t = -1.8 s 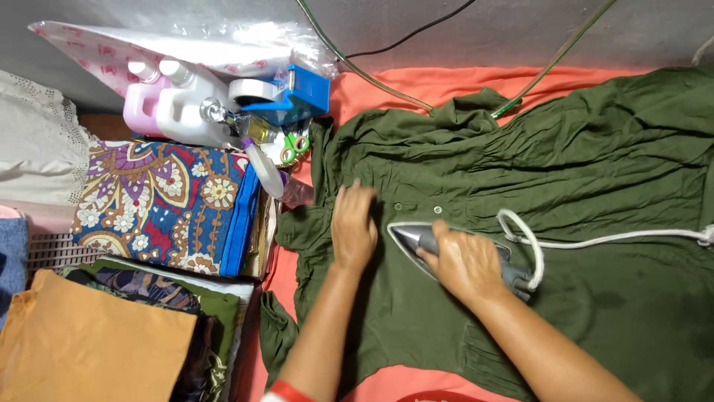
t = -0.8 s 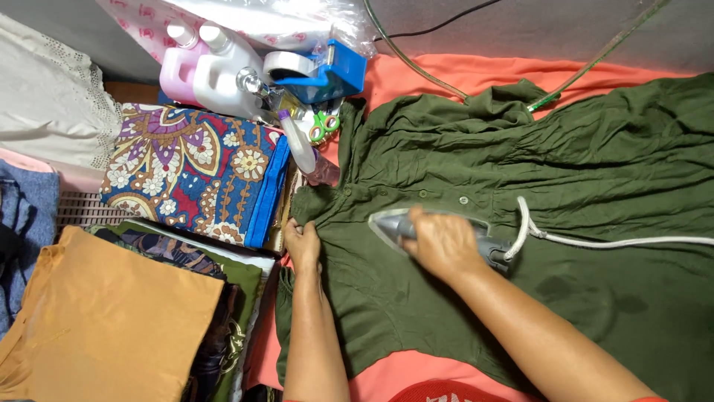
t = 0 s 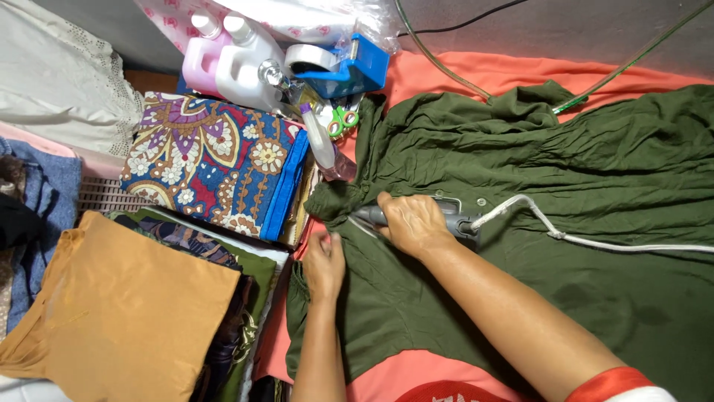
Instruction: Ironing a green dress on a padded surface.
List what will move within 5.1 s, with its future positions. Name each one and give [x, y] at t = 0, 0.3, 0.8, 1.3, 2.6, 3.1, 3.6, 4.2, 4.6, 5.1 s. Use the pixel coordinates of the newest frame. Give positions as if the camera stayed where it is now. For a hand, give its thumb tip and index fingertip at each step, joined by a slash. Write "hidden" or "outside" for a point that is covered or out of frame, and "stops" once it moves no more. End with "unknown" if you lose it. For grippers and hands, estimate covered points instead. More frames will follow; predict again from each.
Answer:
gray iron with white cord: [413, 221] [402, 223] [386, 229] [380, 237] [391, 255] [398, 268] [421, 278] [456, 265] [470, 315] [519, 336]
left hand: [336, 234]/[324, 232] [322, 256]/[321, 260] [314, 263]/[317, 266] [314, 263]/[317, 270] [328, 290]/[316, 303] [317, 273]/[316, 281] [313, 267]/[309, 276] [367, 276]/[360, 254] [369, 279]/[352, 252] [380, 284]/[366, 256]
right hand: [380, 231]/[392, 211] [372, 230]/[381, 211] [356, 243]/[356, 225] [348, 259]/[347, 240] [355, 261]/[363, 244] [365, 280]/[372, 258] [390, 288]/[400, 266] [421, 267]/[442, 250] [436, 319]/[448, 290] [474, 320]/[501, 304]

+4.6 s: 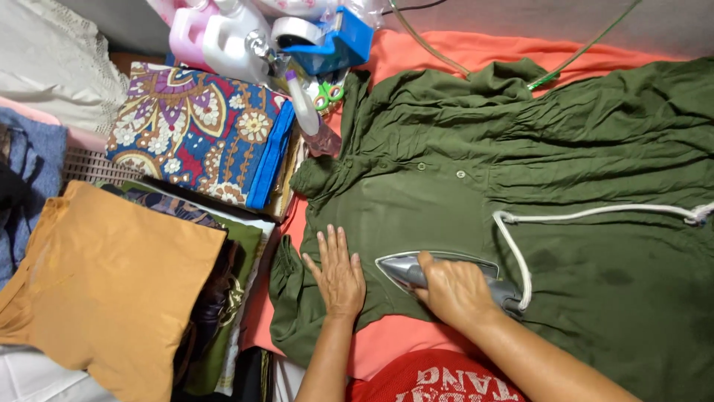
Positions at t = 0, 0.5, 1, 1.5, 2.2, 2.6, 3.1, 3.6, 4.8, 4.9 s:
gray iron with white cord: [448, 279] [496, 297] [508, 298] [493, 290] [602, 286] [669, 286] outside outside stops
green dress: [513, 201] [513, 201] [513, 201] [513, 201] [513, 201] [513, 201] [513, 201] [529, 194] [543, 203] [540, 206]
left hand: [355, 254]/[339, 228] [365, 258]/[351, 231] [406, 312]/[377, 257] [418, 310]/[412, 269] [452, 292]/[434, 255] [450, 291]/[433, 253] [454, 294]/[436, 254] [488, 319]/[505, 297] [429, 269]/[417, 273] [426, 268]/[414, 270]
right hand: [418, 286]/[429, 259] [453, 285]/[479, 270] [465, 304]/[477, 281] [447, 276]/[469, 256] [556, 264]/[585, 255] [620, 264]/[655, 260] [706, 264]/outside [591, 360]/[621, 315] [577, 185]/[617, 143] [571, 180]/[589, 156]

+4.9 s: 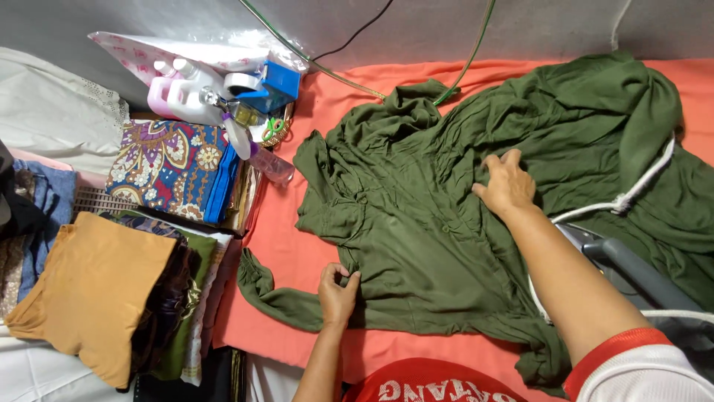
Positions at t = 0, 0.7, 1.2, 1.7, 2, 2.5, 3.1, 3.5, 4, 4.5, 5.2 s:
gray iron with white cord: [625, 277] [625, 277] [625, 277] [625, 277] [625, 277] [625, 277] [625, 277] [629, 290] [589, 345] [431, 266] [379, 242]
green dress: [485, 214] [498, 208] [493, 198] [500, 206] [499, 223] [500, 224] [500, 224] [495, 226] [489, 225] [483, 221] [465, 214]
left hand: [355, 273]/[343, 275] [358, 220]/[334, 217] [331, 191]/[297, 180] [357, 291]/[354, 267] [379, 303]/[371, 285] [424, 321]/[423, 272] [420, 323]/[420, 273] [346, 274]/[329, 257] [330, 252]/[321, 248] [322, 260]/[319, 260] [311, 212]/[301, 221]
right hand: [476, 184]/[490, 161] [488, 130]/[476, 102] [499, 105]/[508, 66] [478, 310]/[464, 292] [497, 337]/[506, 313] [631, 287]/[624, 278] [645, 209]/[665, 219] [590, 264]/[607, 249] [558, 296]/[590, 278] [399, 270]/[415, 256] [355, 248]/[368, 234]

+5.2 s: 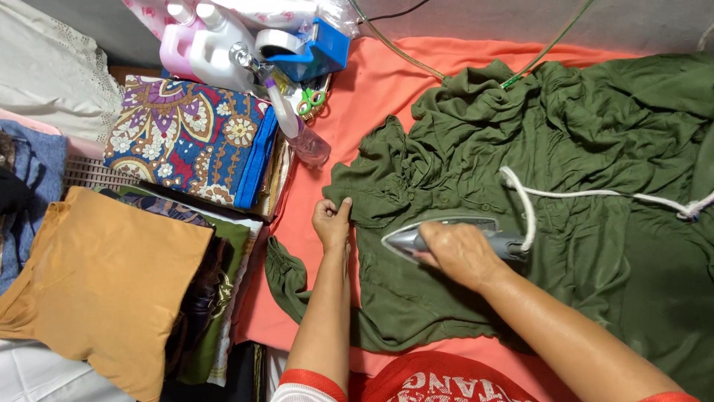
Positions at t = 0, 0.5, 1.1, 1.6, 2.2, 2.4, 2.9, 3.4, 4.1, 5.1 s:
gray iron with white cord: [455, 242] [435, 235] [416, 245] [407, 247] [409, 272] [402, 261] [421, 269] [417, 278] [501, 278] [535, 248]
green dress: [535, 212] [533, 210] [532, 219] [528, 218] [528, 218] [526, 221] [530, 219] [530, 219] [556, 216] [579, 222]
left hand: [348, 200]/[336, 209] [365, 256]/[352, 263] [354, 274]/[348, 287] [362, 302]/[347, 318] [363, 321]/[341, 327] [360, 320]/[341, 323] [346, 271]/[342, 275] [340, 258]/[340, 260] [359, 214]/[348, 215] [507, 343]/[509, 337]
right hand: [419, 246]/[436, 232] [398, 247]/[411, 230] [382, 263]/[386, 245] [378, 272]/[375, 250] [377, 296]/[376, 274] [370, 281]/[372, 261] [385, 274]/[393, 254] [383, 291]/[388, 265] [460, 271]/[484, 256] [505, 242]/[531, 228]

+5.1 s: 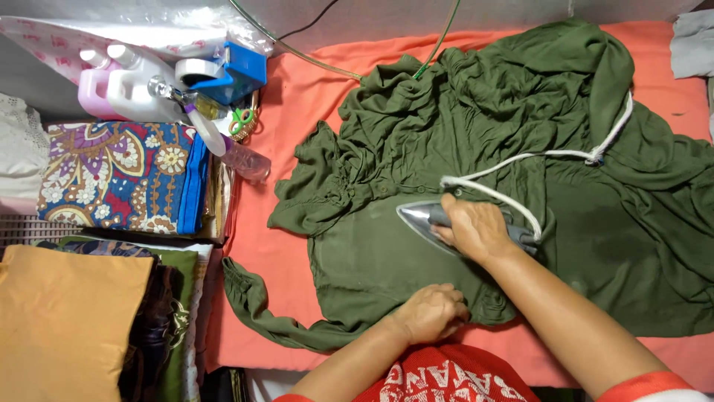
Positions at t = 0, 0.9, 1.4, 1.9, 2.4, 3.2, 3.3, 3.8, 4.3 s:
gray iron with white cord: [463, 227] [492, 229] [484, 202] [465, 184] [454, 166] [398, 111] [398, 110] [383, 131] [376, 140]
green dress: [491, 195] [492, 156] [486, 134] [498, 157] [496, 121] [464, 129] [460, 132] [448, 124] [432, 133]
left hand: [456, 322]/[457, 316] [336, 203]/[327, 196] [300, 160]/[291, 140] [427, 104]/[421, 96] [360, 87]/[332, 84] [298, 113]/[277, 105] [298, 135]/[278, 126] [292, 143]/[273, 144] [261, 207]/[254, 202]
right hand: [434, 228]/[453, 210] [465, 216]/[483, 202] [458, 193]/[476, 182] [428, 181]/[447, 168] [420, 168]/[438, 155] [368, 119]/[379, 101] [369, 119]/[379, 101] [358, 144]/[366, 126] [354, 163]/[358, 146]

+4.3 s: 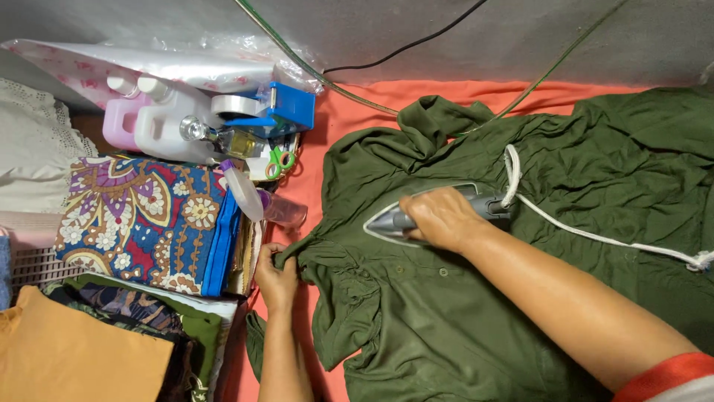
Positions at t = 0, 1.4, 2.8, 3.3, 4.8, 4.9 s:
gray iron with white cord: [435, 214] [411, 233] [441, 225] [441, 221] [518, 215] [511, 218]
green dress: [519, 246] [509, 260] [513, 266] [515, 271] [529, 285] [529, 285]
left hand: [293, 255]/[286, 249] [346, 276]/[337, 280] [386, 292]/[383, 282] [374, 291]/[369, 290] [379, 263]/[367, 233] [379, 263]/[366, 233]
right hand: [407, 237]/[414, 217] [397, 276]/[390, 253] [446, 264]/[436, 251] [439, 259]/[422, 243] [495, 249]/[492, 233] [491, 256]/[484, 236]

